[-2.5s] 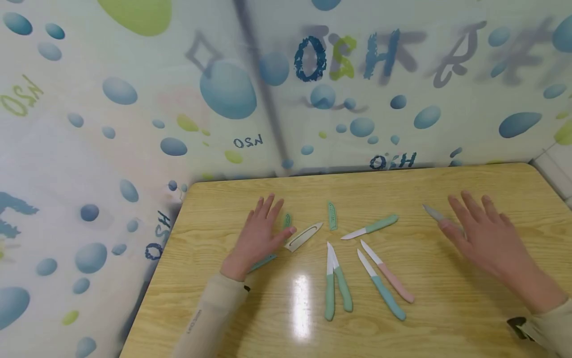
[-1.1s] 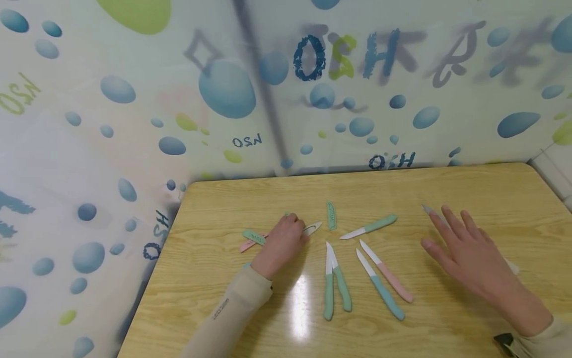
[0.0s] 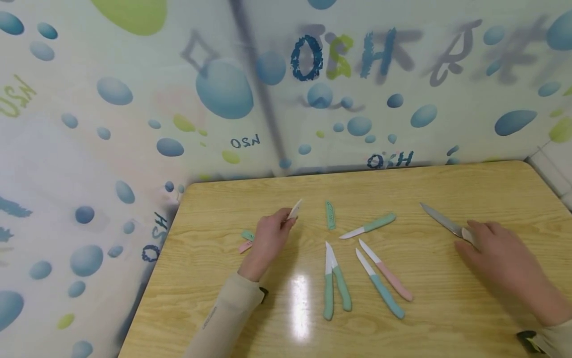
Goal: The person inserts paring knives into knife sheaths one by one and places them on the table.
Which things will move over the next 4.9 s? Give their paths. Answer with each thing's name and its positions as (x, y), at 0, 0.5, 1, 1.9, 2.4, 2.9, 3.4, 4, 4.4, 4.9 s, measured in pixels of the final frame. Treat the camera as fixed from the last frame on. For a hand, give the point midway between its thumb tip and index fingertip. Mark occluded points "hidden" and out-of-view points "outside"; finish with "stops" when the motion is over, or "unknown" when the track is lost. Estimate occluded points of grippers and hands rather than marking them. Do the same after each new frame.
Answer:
cream knife sheath: (292, 212) (287, 216) (289, 219) (305, 218) (308, 218) stops
cream-handled steel knife: (465, 234) (466, 234) (467, 230) (405, 238) (382, 252) (374, 254) stops
left hand: (291, 216) (285, 212) (285, 212) (300, 207) stops
right hand: (457, 234) (474, 244) (474, 238) (405, 244) (381, 256) (374, 259) stops

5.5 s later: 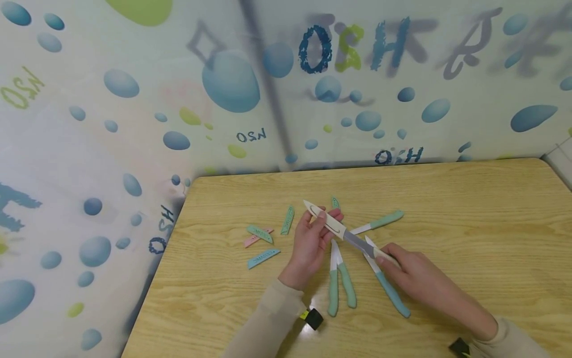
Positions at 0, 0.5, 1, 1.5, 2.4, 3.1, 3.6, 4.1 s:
cream knife sheath: (325, 220) (329, 221) (326, 220) (327, 221) (333, 223) (335, 224) stops
cream-handled steel knife: (375, 253) (375, 252) (373, 246) (372, 246) (368, 244) stops
left hand: (320, 210) (324, 211) (321, 210) (325, 211) (330, 214) (333, 215) stops

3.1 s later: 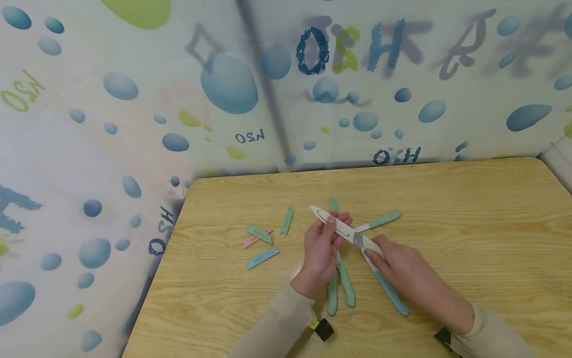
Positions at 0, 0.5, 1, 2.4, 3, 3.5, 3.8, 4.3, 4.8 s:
cream knife sheath: (333, 224) (335, 225) (337, 226) (367, 218) (423, 207) (444, 208) stops
cream-handled steel knife: (366, 243) (364, 243) (364, 242) (393, 237) (447, 226) (461, 230) (457, 233) stops
left hand: (331, 215) (333, 215) (335, 216) (320, 211) (299, 211) (292, 212) (289, 212) (273, 209) (254, 202)
right hand: (365, 252) (363, 251) (363, 251) (390, 240) (444, 231) (458, 240) (457, 243) (454, 241) (462, 230)

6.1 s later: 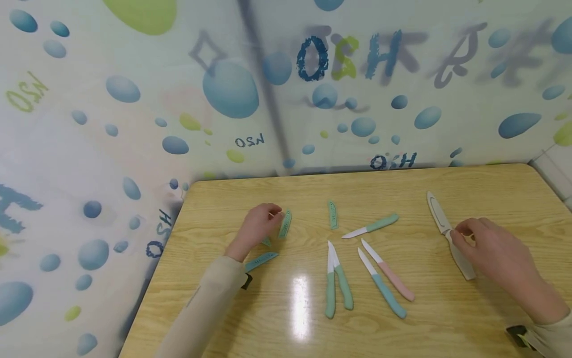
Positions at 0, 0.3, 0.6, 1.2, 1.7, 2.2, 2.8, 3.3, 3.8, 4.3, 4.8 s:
green knife sheath: (285, 225) (285, 225) (290, 222) (294, 213) (297, 210) (296, 215) (296, 220) (298, 223) (303, 224) stops
left hand: (278, 213) (284, 215) (287, 219) (288, 215) (292, 211) (294, 210) (294, 212) (296, 214) stops
right hand: (450, 235) (451, 236) (448, 236) (447, 236) (447, 237) (443, 237) (417, 233) (386, 230) (371, 224) (370, 227) (375, 232)

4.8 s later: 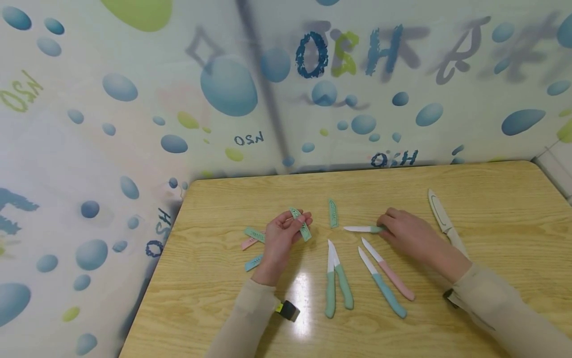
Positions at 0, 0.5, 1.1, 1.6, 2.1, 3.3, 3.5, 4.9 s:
green knife sheath: (302, 224) (305, 225) (308, 226) (314, 228) (318, 226) (322, 226) stops
green paring knife: (375, 230) (388, 227) (394, 234) (386, 243) (377, 250) (367, 254) stops
left hand: (298, 214) (301, 215) (304, 216) (309, 218) (312, 217) (318, 218) (318, 218) (323, 218)
right hand: (376, 231) (388, 230) (390, 238) (383, 248) (374, 255) (364, 261) (364, 260) (359, 260)

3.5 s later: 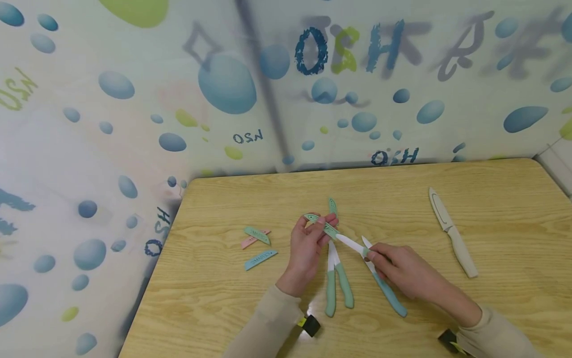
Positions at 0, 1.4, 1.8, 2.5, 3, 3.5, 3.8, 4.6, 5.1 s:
green knife sheath: (322, 225) (326, 226) (327, 225) (328, 227) (329, 226) (331, 229) stops
green paring knife: (367, 253) (364, 252) (363, 250) (361, 250) (359, 248) (360, 248) (359, 248) (358, 246) (356, 245)
left hand: (318, 217) (322, 217) (324, 218) (326, 219) (326, 219) (329, 221) stops
right hand: (364, 260) (359, 259) (358, 258) (355, 256) (354, 255) (352, 255) (352, 254) (352, 254) (353, 249)

